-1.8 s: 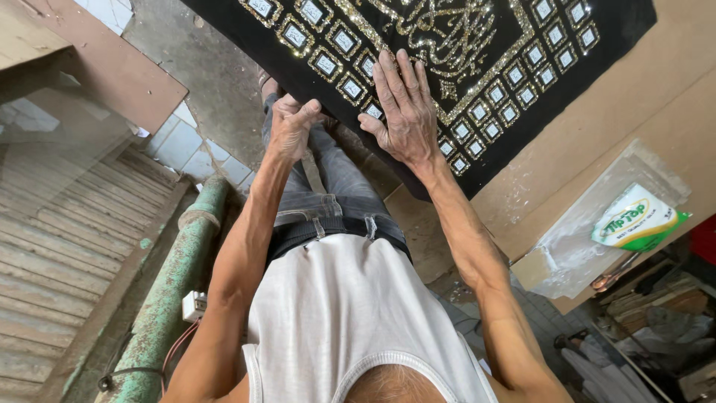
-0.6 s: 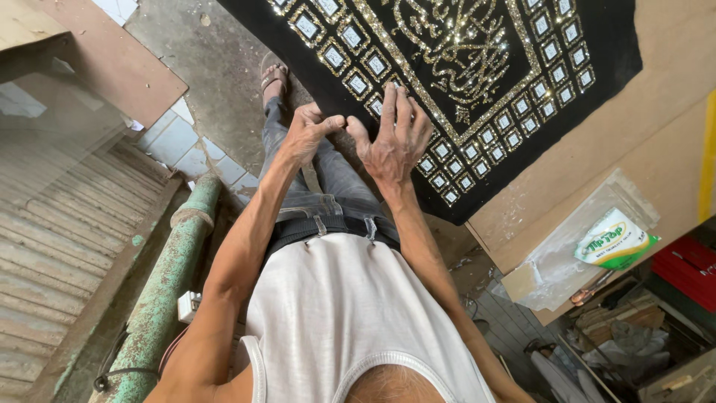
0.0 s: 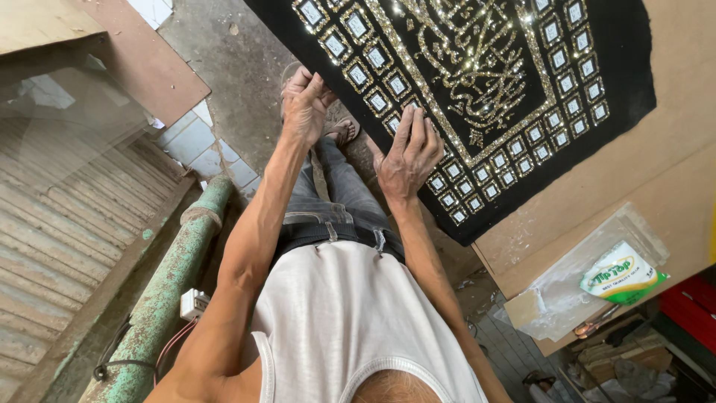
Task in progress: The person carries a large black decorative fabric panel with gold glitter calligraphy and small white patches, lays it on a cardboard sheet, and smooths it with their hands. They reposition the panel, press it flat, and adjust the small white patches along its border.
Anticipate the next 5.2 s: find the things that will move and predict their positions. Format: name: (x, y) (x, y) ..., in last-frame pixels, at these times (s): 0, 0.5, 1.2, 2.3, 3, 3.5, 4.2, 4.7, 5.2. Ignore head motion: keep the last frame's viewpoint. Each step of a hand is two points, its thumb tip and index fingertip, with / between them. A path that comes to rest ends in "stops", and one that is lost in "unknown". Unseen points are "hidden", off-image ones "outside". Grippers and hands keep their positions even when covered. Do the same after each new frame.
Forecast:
black fabric panel with gold glitter calligraphy: (461, 50) outside outside outside outside outside outside outside outside
left hand: (319, 72)/(324, 73) outside outside outside outside outside outside outside outside
right hand: (365, 136)/(410, 108) (371, 128)/(411, 101) (367, 142)/(415, 100) outside outside outside outside outside outside

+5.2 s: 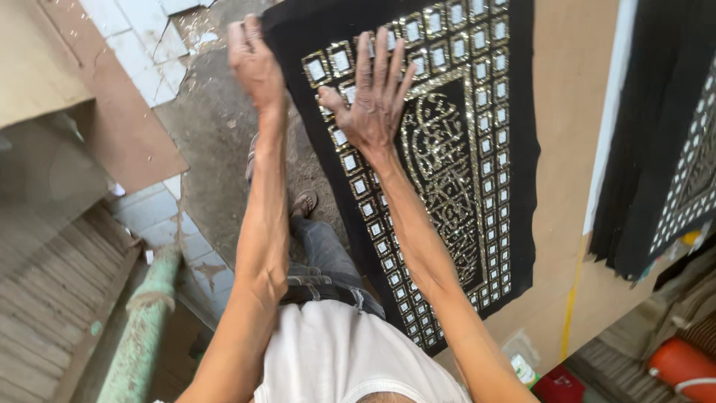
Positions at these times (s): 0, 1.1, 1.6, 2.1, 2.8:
black fabric panel with gold glitter calligraphy: (442, 190) (413, 199) stops
left hand: (244, 12)/(250, 31) (388, 107)/(389, 41) (446, 211)/(465, 184) (497, 181)/(512, 152) (472, 194)/(486, 155)
right hand: (321, 92)/(370, 39) (469, 192)/(489, 185) (456, 213)/(483, 198) (468, 220)/(494, 206) (457, 221)/(476, 192)

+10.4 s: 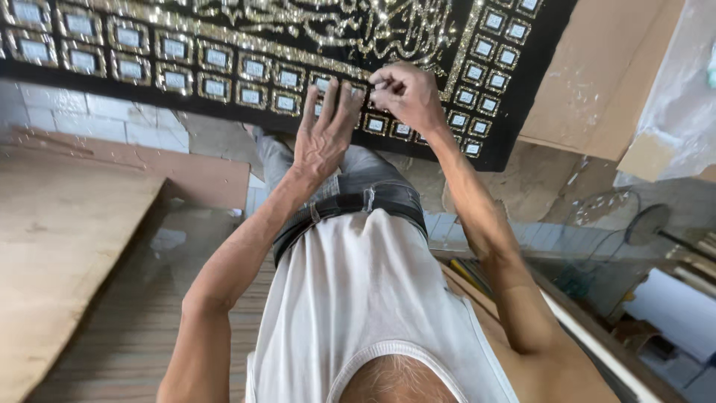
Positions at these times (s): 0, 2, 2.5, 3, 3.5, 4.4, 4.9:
left hand: (345, 125)/(358, 90) (320, 148)/(321, 100) (322, 129)/(335, 95) (347, 131)/(352, 97) (354, 136)/(358, 100) (357, 139)/(363, 101) (346, 133)/(354, 97)
right hand: (374, 90)/(375, 80) (639, 148)/(647, 135) (388, 125)/(371, 100) (381, 117)/(368, 91) (385, 121)/(377, 99) (413, 132)/(409, 115) (429, 136)/(425, 106)

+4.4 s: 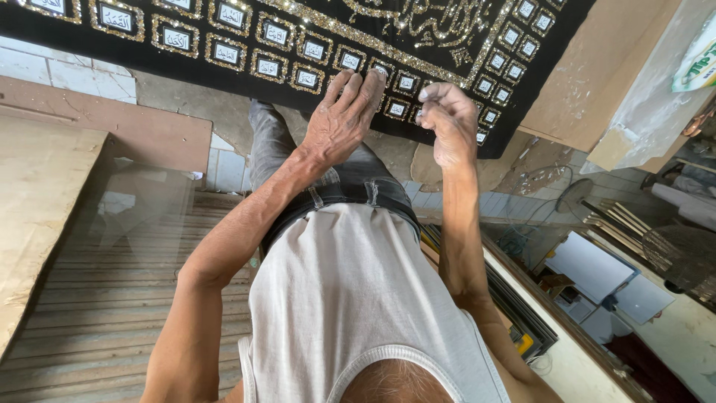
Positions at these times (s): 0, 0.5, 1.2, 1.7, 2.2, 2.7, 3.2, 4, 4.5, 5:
left hand: (364, 116)/(379, 75) (355, 108)/(371, 70) (359, 110)/(374, 70) (338, 107)/(357, 71) (312, 109)/(344, 71) (307, 109)/(340, 69) (308, 116)/(337, 71) (325, 99)/(350, 62) (328, 97)/(354, 59) (339, 95)/(360, 56)
right hand: (425, 115)/(424, 96) (440, 120)/(441, 88) (425, 108)/(436, 57) (525, 181)/(550, 164) (541, 178)/(568, 160) unknown

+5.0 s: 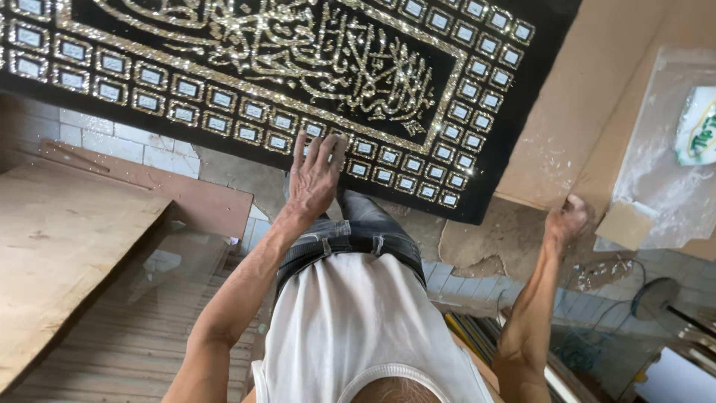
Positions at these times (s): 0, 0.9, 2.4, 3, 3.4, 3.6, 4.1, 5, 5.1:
left hand: (327, 166)/(341, 135) (339, 165)/(348, 134) (305, 188)/(308, 166) (369, 178)/(341, 143) (326, 178)/(309, 152) (318, 182)/(304, 155) (328, 173)/(299, 152) (369, 143)/(343, 132) (372, 140)/(344, 126)
right hand: (559, 191)/(567, 192) (451, 161)/(461, 134) (369, 152)/(349, 120) (496, 173)/(504, 140) (641, 232)/(644, 207) (624, 237)/(622, 209) (609, 229)/(614, 201) (457, 107)/(438, 102) (400, 91)/(378, 101)

